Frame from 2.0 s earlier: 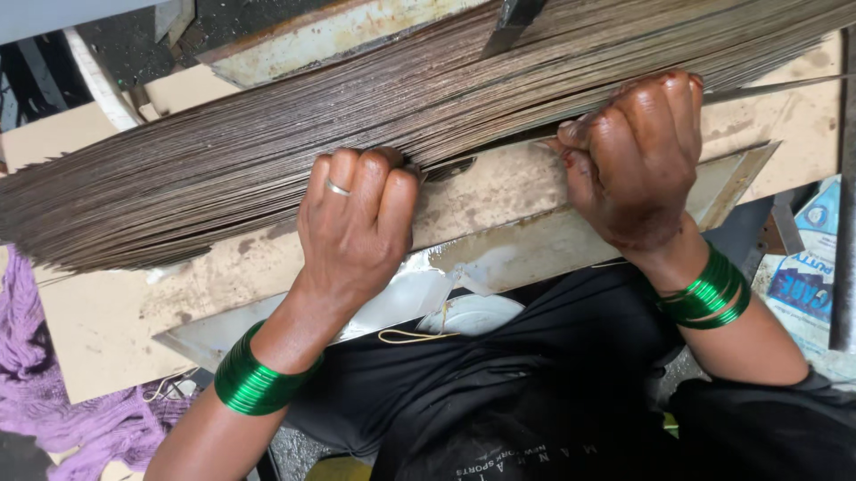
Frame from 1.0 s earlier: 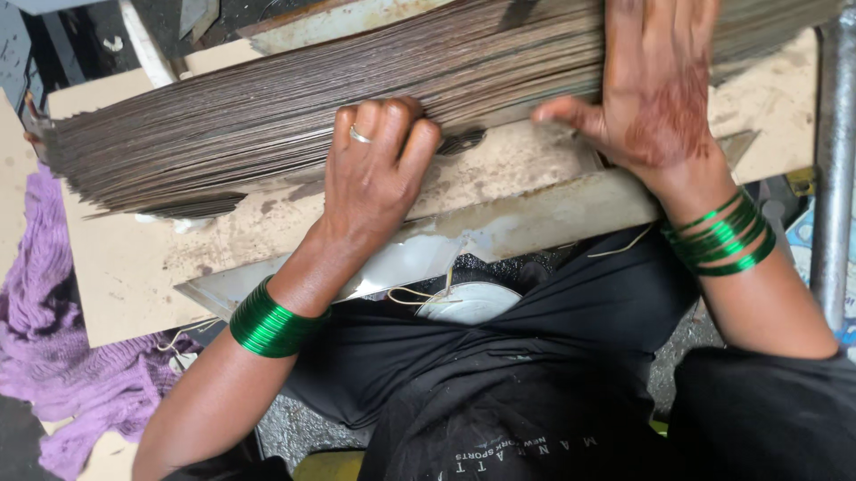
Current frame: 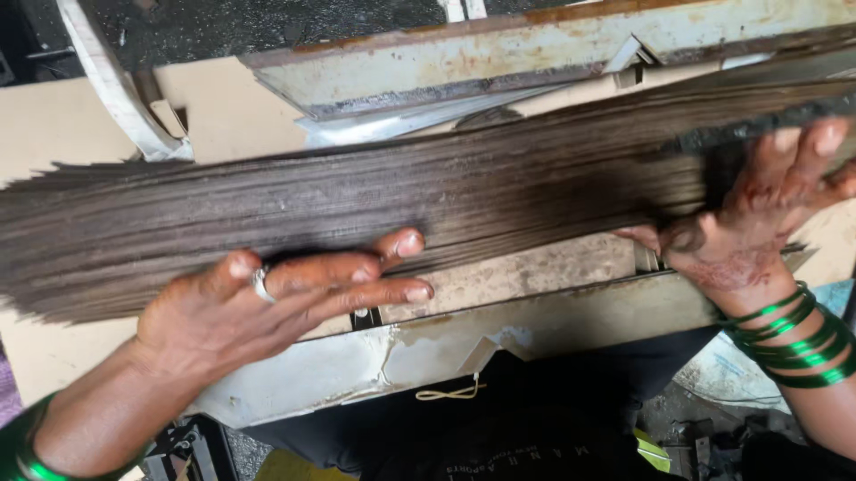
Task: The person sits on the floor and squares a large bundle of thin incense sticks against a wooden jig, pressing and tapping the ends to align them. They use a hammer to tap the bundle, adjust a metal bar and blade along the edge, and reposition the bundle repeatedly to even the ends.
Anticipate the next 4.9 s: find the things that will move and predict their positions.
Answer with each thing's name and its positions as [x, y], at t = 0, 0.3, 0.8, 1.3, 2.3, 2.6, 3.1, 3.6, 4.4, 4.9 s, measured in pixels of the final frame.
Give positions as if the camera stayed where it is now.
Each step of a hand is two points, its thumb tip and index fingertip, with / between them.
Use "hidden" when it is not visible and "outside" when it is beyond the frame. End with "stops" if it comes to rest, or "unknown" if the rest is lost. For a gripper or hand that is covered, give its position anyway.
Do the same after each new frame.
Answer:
left hand: [361, 310]/[424, 299] [361, 331]/[442, 317] [312, 259]/[363, 244] [280, 261]/[260, 222] [251, 293]/[247, 295] [230, 308]/[238, 315] [228, 310]/[245, 335] [236, 281]/[249, 309] [249, 286]/[243, 295] [479, 367]/[452, 307]
right hand: [629, 246]/[704, 221] [624, 237]/[662, 177] [585, 184]/[589, 119] [593, 146]/[609, 93] [633, 191]/[613, 158] [636, 207]/[603, 193] [619, 235]/[595, 206] [615, 212]/[582, 196] [650, 199]/[612, 187] [526, 358]/[536, 286]

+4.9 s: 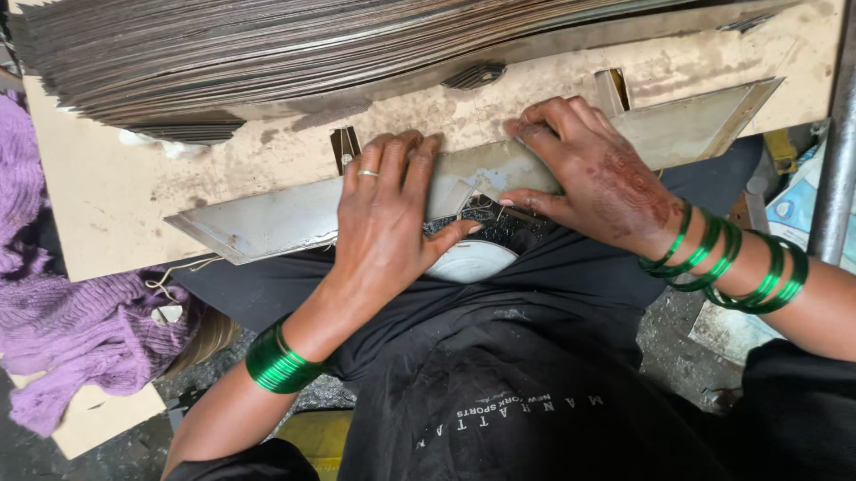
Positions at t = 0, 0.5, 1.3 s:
right hand: [508, 212]/[510, 131] [509, 199]/[507, 136] [509, 191]/[507, 133]

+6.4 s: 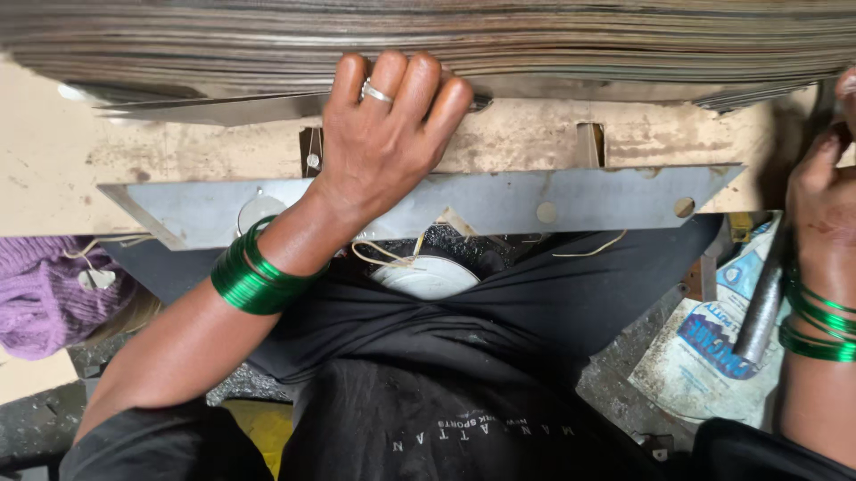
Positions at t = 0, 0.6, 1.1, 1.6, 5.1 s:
tarnished notched metal strip: [468, 91] [490, 85] [490, 98] [484, 126] hidden
grey notched metal strip with round holes: [448, 196] [448, 196] [448, 196] [448, 196] [431, 175]
left hand: [440, 80]/[435, 97] [255, 122]/[252, 100] [245, 145]/[245, 134] [235, 157]/[233, 153] outside/[35, 350]
right hand: [839, 151]/[835, 112] [766, 132]/[757, 104] [784, 126]/[775, 122] [810, 155]/[801, 151] [666, 200]/[670, 185]

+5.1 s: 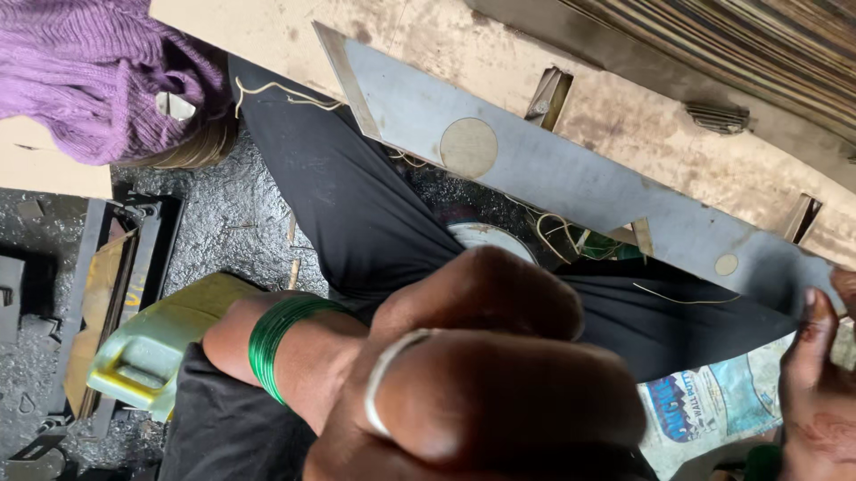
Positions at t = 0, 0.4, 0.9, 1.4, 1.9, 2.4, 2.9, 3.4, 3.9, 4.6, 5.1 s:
grey notched metal strip with round holes: [629, 198] [631, 200] [621, 206] [632, 198] [621, 198] [625, 212] [618, 240] [616, 184] [676, 82] [670, 99] [655, 106]
left hand: [639, 387]/[662, 379] [573, 477]/[593, 396] [564, 252]/[605, 176] [576, 242]/[621, 160] [583, 247]/[621, 163] [589, 259]/[642, 164] [604, 220]/[653, 213] [545, 162]/[598, 164] outside outside outside
right hand: [811, 315]/[821, 302] [756, 300]/[770, 284] [647, 255]/[707, 207] [645, 253]/[720, 203] [636, 256]/[690, 193] [637, 264]/[714, 209] [650, 257]/[700, 258] [671, 229]/[683, 218] [737, 206]/[763, 201] [730, 220]/[747, 210] [717, 220]/[736, 212]

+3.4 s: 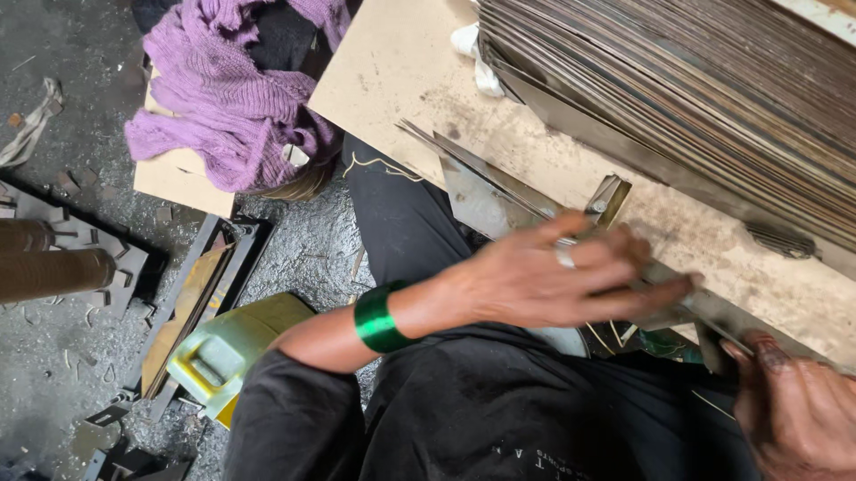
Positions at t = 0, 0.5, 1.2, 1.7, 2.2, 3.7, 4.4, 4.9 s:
grey notched metal strip with round holes: [675, 291] [739, 210] [734, 223] [723, 226] [717, 230] [736, 238] [725, 231] [755, 246]
left hand: [603, 261]/[654, 273] [448, 60]/[433, 46] [484, 72]/[473, 50] [479, 51]/[467, 52] [473, 57]/[458, 59] [486, 49]/[484, 23] [497, 71]/[474, 72] [488, 73]/[469, 77]
right hand: [740, 345]/[754, 336] [817, 337]/[848, 337] [807, 350]/[828, 344] [791, 347]/[814, 343] [776, 341]/[794, 335] [790, 311]/[802, 266] [794, 311]/[831, 305] [817, 297]/outside

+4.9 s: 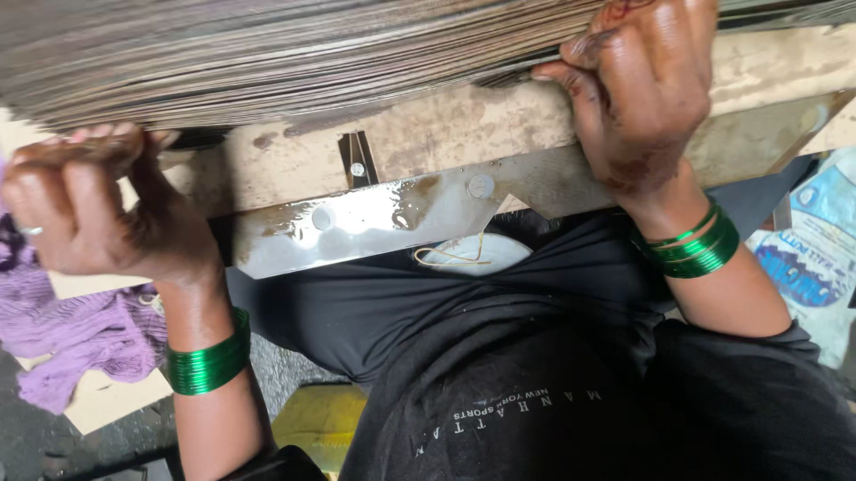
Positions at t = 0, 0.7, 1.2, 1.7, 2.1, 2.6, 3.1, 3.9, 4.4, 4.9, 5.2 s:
knife with black taped handle: hidden hidden hidden hidden [736, 117] [713, 131] [722, 122] [696, 147] hidden hidden hidden
grey notched metal strip with round holes: [468, 83] [510, 59] [512, 51] [533, 54] [558, 61] [537, 65] [535, 67] [529, 64] [532, 53] [473, 56] [454, 71]
left hand: [152, 123]/[133, 142] [472, 73]/[467, 64] [468, 75]/[476, 61] [469, 65]/[479, 52] [473, 71]/[484, 54] [463, 76]/[469, 76] [456, 93]/[469, 80] [466, 104]/[472, 87] [472, 87]/[479, 69] [213, 128]/[190, 119] [210, 126]/[202, 122]
right hand: [550, 80]/[585, 65] [599, 59]/[588, 49] [639, 31]/[680, 3] [838, 7]/[835, 4] [736, 117]/[728, 88] [808, 86]/[686, 126] [758, 113]/[677, 135] [727, 117]/[677, 128] unknown

